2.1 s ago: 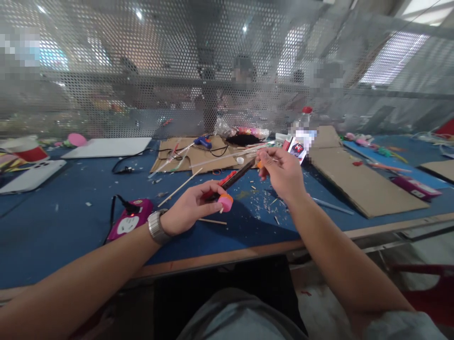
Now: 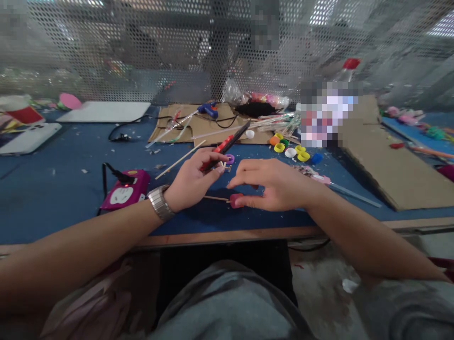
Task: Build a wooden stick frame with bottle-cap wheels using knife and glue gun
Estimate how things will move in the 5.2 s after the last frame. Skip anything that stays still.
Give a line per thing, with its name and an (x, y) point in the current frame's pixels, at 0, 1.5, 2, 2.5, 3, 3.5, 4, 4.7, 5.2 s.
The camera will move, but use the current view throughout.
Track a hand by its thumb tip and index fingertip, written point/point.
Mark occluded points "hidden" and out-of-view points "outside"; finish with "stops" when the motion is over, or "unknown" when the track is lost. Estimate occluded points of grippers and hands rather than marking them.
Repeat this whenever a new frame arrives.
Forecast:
pink and orange bottle-cap wheel: (236, 200) (237, 182) (235, 179) (231, 180) stops
red utility knife: (225, 145) (197, 145) (203, 146) (207, 152) stops
left hand: (226, 167)/(228, 161) (210, 163)/(207, 156) (213, 157)/(215, 156) (236, 187)/(238, 172) (236, 183)/(235, 174) (234, 185)/(230, 174) (234, 187)/(233, 175) (238, 190)/(234, 177) (234, 183)/(238, 168)
right hand: (236, 203)/(229, 191) (241, 193)/(232, 179) (240, 190)/(231, 176) (238, 188)/(227, 177) (237, 184)/(230, 171) (241, 181)/(244, 182) (246, 180)/(248, 179) (243, 184)/(247, 185) (254, 166)/(254, 171)

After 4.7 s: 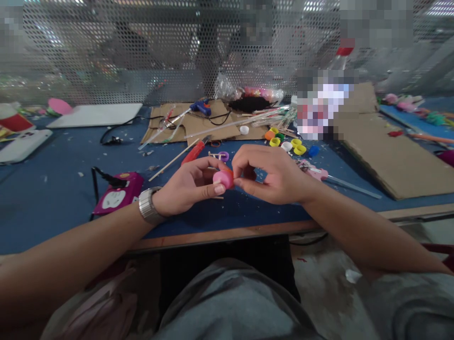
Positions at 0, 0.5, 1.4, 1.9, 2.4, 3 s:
left hand: (230, 189)/(226, 175) (225, 182)/(230, 166) (223, 186)/(232, 173) (223, 187)/(226, 174) (226, 190)/(218, 168) (229, 189)/(216, 172)
right hand: (235, 182)/(239, 184) (244, 163)/(245, 169) (230, 190)/(222, 177) (233, 184)/(220, 173) (234, 177)/(229, 169) (228, 183)/(221, 177)

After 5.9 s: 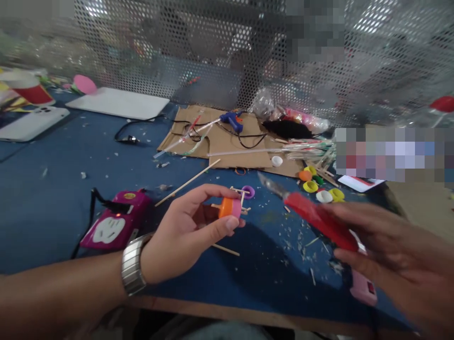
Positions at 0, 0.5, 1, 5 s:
pink and orange bottle-cap wheel: (231, 208) (235, 213) (238, 218) (239, 223)
left hand: (244, 220)/(238, 199) (246, 228)/(243, 207) (251, 235)/(248, 207) (251, 243)/(251, 217)

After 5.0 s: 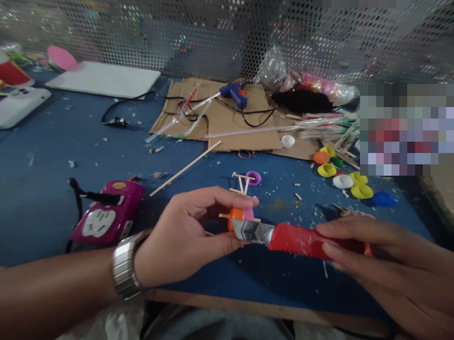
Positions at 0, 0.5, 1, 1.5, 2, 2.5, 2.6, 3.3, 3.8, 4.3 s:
pink and orange bottle-cap wheel: (240, 217) (240, 217) (241, 217) (242, 218) (248, 229) (247, 239) (247, 242) (241, 235) (238, 215) (247, 219)
red utility knife: (302, 240) (304, 237) (307, 234) (292, 223) (307, 248) hidden hidden hidden hidden hidden
left hand: (254, 241)/(255, 211) (253, 236)/(254, 209) (257, 240)/(255, 209) (258, 238)/(248, 208) (257, 248)/(251, 217) (254, 250)/(251, 239) (252, 253)/(250, 243) (247, 249)/(248, 234) (238, 224)/(240, 213) (238, 233)/(247, 222)

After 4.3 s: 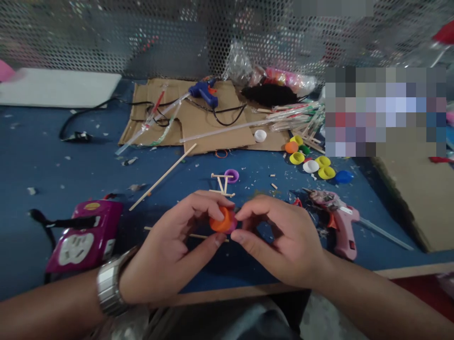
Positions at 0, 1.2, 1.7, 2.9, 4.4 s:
pink and orange bottle-cap wheel: (223, 220) (222, 226) (228, 230) (233, 226) (230, 229)
left hand: (218, 233)/(223, 224) (224, 236)/(223, 210) (227, 240)/(234, 228) (220, 236)/(227, 212) (234, 246)/(233, 220)
right hand: (231, 232)/(236, 225) (231, 233)/(235, 235) (225, 247)/(238, 222) (228, 241)/(231, 219) (225, 250)/(229, 217)

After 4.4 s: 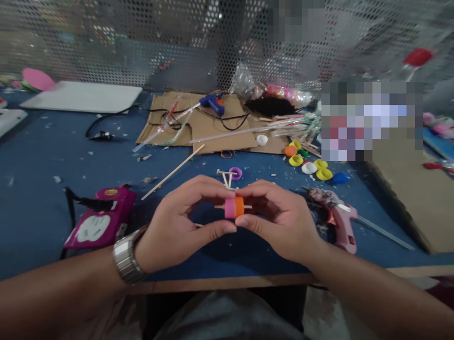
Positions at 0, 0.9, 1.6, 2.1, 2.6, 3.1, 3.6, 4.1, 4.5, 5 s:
pink and orange bottle-cap wheel: (234, 208) (201, 170) (211, 187) (218, 193) (221, 196) (215, 189) (225, 197) (229, 204) stops
small wooden stick frame: (227, 179) (227, 179) (242, 176) (241, 195) (240, 197) (242, 190) (246, 191) (241, 197) stops
left hand: (237, 225)/(237, 199) (208, 180)/(199, 159) (211, 182)/(210, 168) (222, 190)/(222, 186) (225, 191)/(223, 188) (212, 183)/(219, 173) (224, 194)/(223, 188) (229, 202)/(230, 195) (231, 201)/(232, 198) (231, 201)/(232, 198)
right hand: (230, 223)/(233, 199) (238, 193)/(241, 187) (251, 177)/(256, 184) (251, 197)/(255, 201) (248, 197)/(253, 202) (249, 188)/(254, 194) (255, 184)/(260, 193) (249, 193)/(256, 200) (252, 195)/(257, 202) (252, 196)/(258, 202)

